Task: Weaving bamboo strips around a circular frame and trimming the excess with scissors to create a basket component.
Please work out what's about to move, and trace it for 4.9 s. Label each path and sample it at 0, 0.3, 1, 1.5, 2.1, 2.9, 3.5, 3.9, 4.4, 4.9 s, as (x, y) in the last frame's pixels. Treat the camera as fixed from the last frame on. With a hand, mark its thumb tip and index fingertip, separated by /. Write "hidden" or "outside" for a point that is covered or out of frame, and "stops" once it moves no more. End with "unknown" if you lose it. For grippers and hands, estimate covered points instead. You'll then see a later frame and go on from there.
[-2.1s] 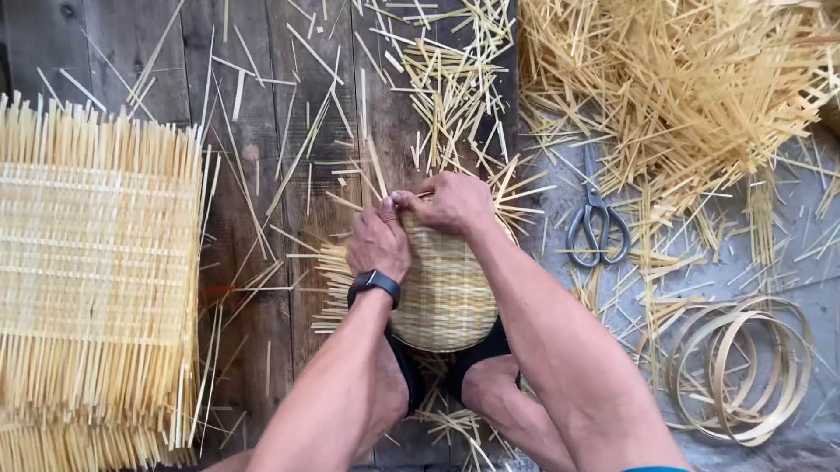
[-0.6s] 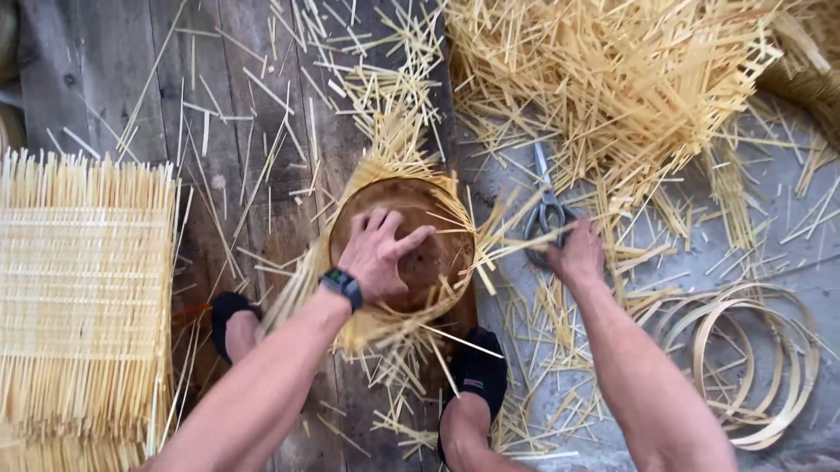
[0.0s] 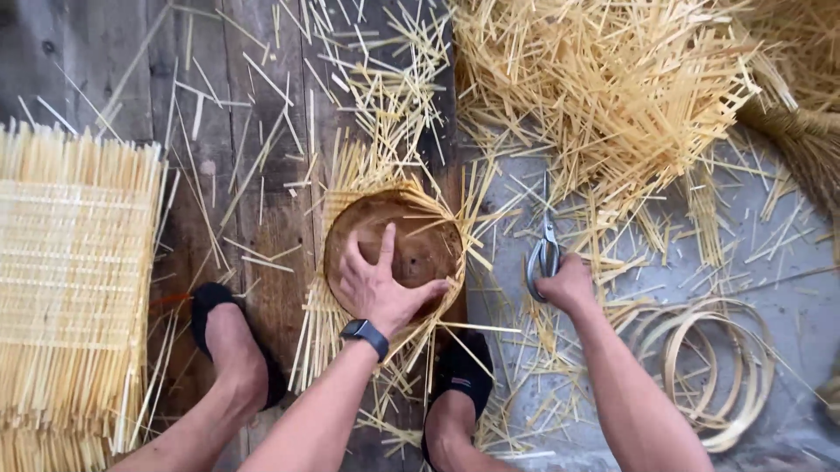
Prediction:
large metal scissors: (547, 246) (536, 325) (485, 243) (500, 242) (488, 232) (488, 236) (465, 236) (474, 236) (475, 236) (468, 234)
round woven bamboo tray: (394, 256) (395, 254) (393, 253) (395, 260) (394, 262) (391, 264) (383, 274) (383, 274) (377, 274) (373, 276)
round wooden mold disc: (394, 256) (395, 254) (393, 253) (395, 260) (394, 262) (391, 264) (383, 274) (383, 274) (377, 274) (373, 276)
left hand: (446, 284)/(390, 223) (449, 272)/(393, 226) (444, 266)/(396, 228) (433, 298)/(410, 240) (410, 310)/(416, 254) (418, 291)/(383, 221) (379, 310)/(405, 236) (384, 308)/(395, 238) (426, 301)/(395, 236) (403, 320)/(403, 261)
right hand: (542, 282)/(559, 270) (524, 344)/(556, 328) (490, 265)/(521, 257) (520, 243)/(529, 239) (496, 249)/(522, 228) (514, 254)/(525, 236) (489, 237)/(509, 231) (502, 236)/(513, 238) (509, 248)/(515, 244) (488, 238)/(509, 236)

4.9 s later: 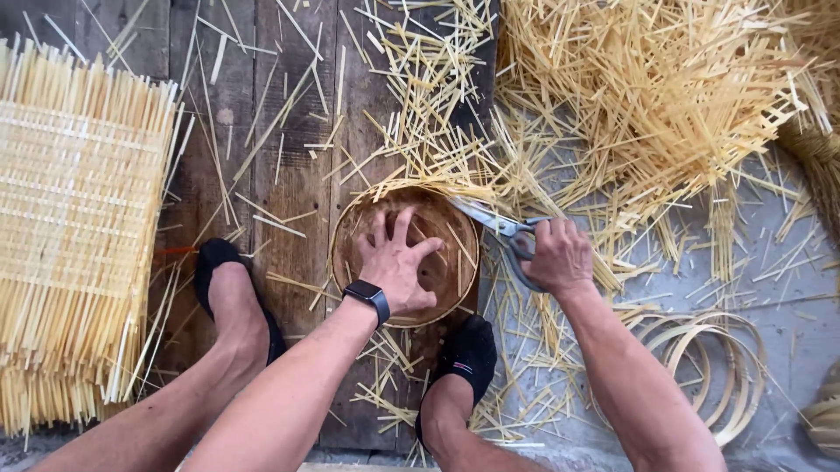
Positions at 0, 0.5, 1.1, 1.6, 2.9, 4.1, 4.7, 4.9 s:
large metal scissors: (504, 228) (490, 221) (494, 218) (531, 226) (598, 258) stops
round woven bamboo tray: (404, 256) (405, 252) (409, 251) (412, 254) (424, 268) (420, 271) (413, 246) (407, 235)
round wooden mold disc: (404, 256) (406, 252) (410, 251) (413, 254) (430, 268) (422, 272) (414, 247) (413, 253)
left hand: (429, 305)/(437, 246) (440, 287)/(427, 206) (425, 285)/(432, 209) (414, 290)/(443, 230) (473, 213)/(464, 203) (363, 233)/(353, 231) (382, 292)/(389, 287) (367, 286)/(369, 283)
right hand: (522, 235)/(543, 237) (502, 238)/(535, 220) (510, 242)/(527, 219) (526, 232)/(536, 225) (491, 265)/(492, 260) (491, 274)/(494, 275) (468, 288)/(465, 293) (464, 283)/(511, 243)

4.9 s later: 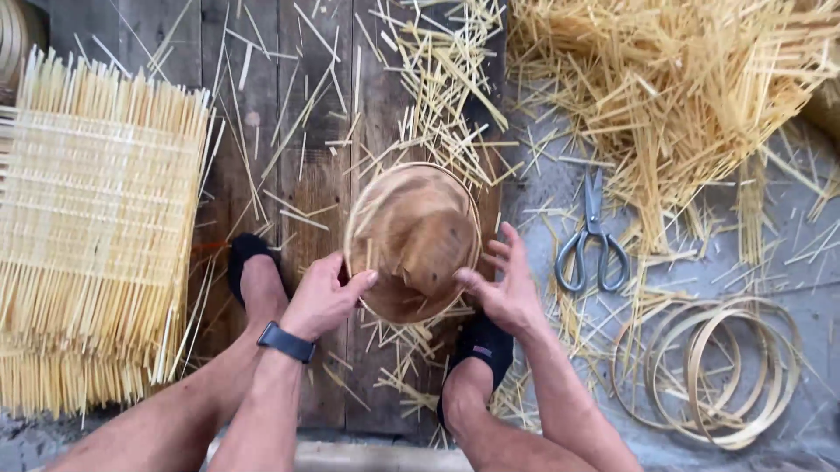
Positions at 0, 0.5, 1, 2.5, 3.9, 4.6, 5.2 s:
round woven bamboo tray: (412, 236) (430, 210) (396, 232) outside outside hidden hidden
round wooden mold disc: (416, 249) (449, 219) (493, 259) (414, 231) (415, 210) stops
woven bamboo mat: (102, 203) (102, 203) (102, 203) (79, 198) (14, 179) (1, 75) outside
left hand: (374, 281)/(377, 280) (393, 217)/(393, 195) (324, 217)/(334, 213) (177, 239)/(114, 211) (64, 193)/(38, 163) outside outside
right hand: (465, 273)/(509, 235) (423, 255)/(496, 194) (531, 274)/(516, 228) (467, 273)/(460, 270) (478, 267)/(468, 266) (522, 263)/(513, 260) (519, 264)/(510, 263)

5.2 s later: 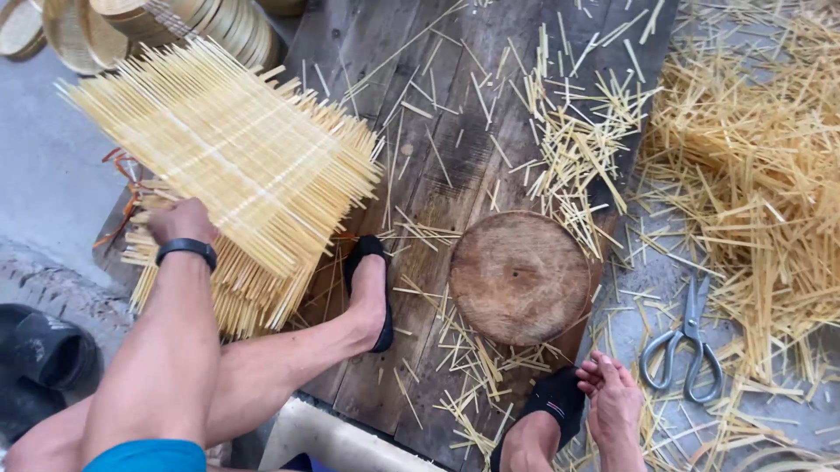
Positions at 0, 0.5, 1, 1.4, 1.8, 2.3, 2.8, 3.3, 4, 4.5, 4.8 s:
woven bamboo mat: (223, 155) (268, 161) (269, 160) (271, 161) (279, 131) (283, 96) (523, 277) (526, 288) (531, 281) (534, 276) (538, 277)
woven bamboo mat: hidden hidden hidden hidden (278, 142) (336, 167) stops
left hand: (187, 204)/(187, 206) (213, 227)/(226, 197) (227, 228)/(236, 210) (232, 238)/(244, 206) (256, 202)/(266, 189) (296, 171)/(303, 162) (493, 349)/(511, 337) (487, 301)/(463, 258) (493, 306)/(469, 259) (500, 345)/(532, 305) (518, 361)/(552, 311)
right hand: (607, 359)/(596, 356) (614, 358)/(606, 355) (614, 361)/(609, 360) (611, 362)/(606, 361) (606, 361)/(603, 361) (602, 358)/(596, 356) (693, 362)/(624, 335) (645, 355)/(696, 358) (561, 331)/(601, 310) (624, 342)/(654, 331) outside

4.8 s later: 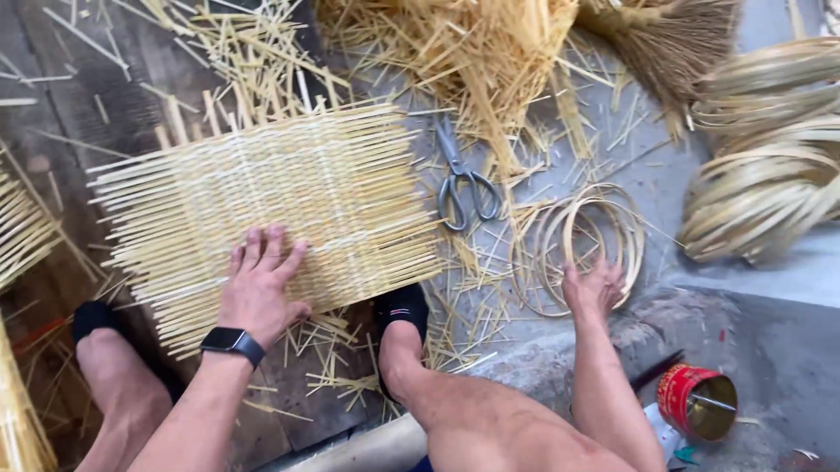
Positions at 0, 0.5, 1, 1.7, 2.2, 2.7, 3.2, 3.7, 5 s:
thin bamboo hoop: (591, 249) (512, 167) (335, 276) (361, 352) (275, 258) (268, 235) (268, 235) (282, 241) (274, 243)
left hand: (308, 312)/(304, 244) (328, 218)/(296, 188) (221, 240)/(269, 238) (173, 216)/(229, 290) (98, 221)/(123, 254) (147, 256)/(153, 236) (189, 264)/(179, 259) (207, 276)/(196, 273) (223, 169)/(223, 156)
right hand: (569, 267)/(593, 259) (598, 233)/(577, 233) (354, 226)/(330, 159) (240, 286)/(241, 271) (385, 137)/(385, 183) (346, 196)/(352, 187) (341, 204)/(340, 185) (347, 204)/(353, 195) (258, 334)/(235, 280)

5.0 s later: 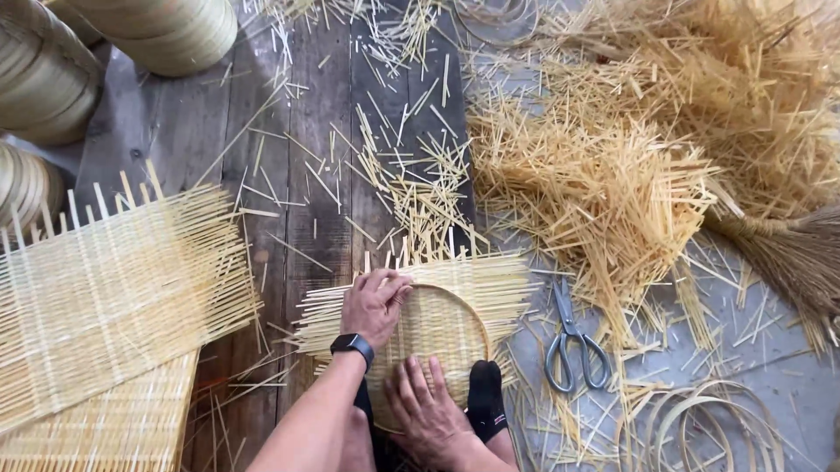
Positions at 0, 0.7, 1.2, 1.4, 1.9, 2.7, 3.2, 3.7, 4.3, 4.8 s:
large metal scissors: (571, 338) (571, 338) (571, 338) (571, 338) (571, 338) (571, 338) (556, 327) (553, 418) (505, 367) (501, 345)
round wooden mold disc: hidden hidden hidden hidden hidden hidden (407, 329) (404, 329) (414, 338) (415, 345)
woven bamboo mat: (420, 334) (418, 326) (421, 340) (419, 335) (413, 338) (454, 334) (420, 328) (418, 326) (427, 335) (428, 342)
left hand: (409, 288)/(410, 278) (413, 277)/(413, 270) (413, 273)/(408, 281) (418, 273)/(402, 294) (387, 278)/(374, 302) (444, 314)/(404, 305) (399, 351)/(395, 330) (425, 344)/(410, 288) (441, 332)/(400, 293) (439, 345)/(406, 297)
right hand: (389, 436)/(389, 379) (383, 416)/(388, 369) (428, 282)/(424, 284) (432, 283)/(435, 279) (456, 285)/(451, 299) (675, 324)/(688, 329) (546, 360)/(576, 345) (538, 419)/(557, 428) (507, 389)/(526, 388) (498, 351)/(522, 339)

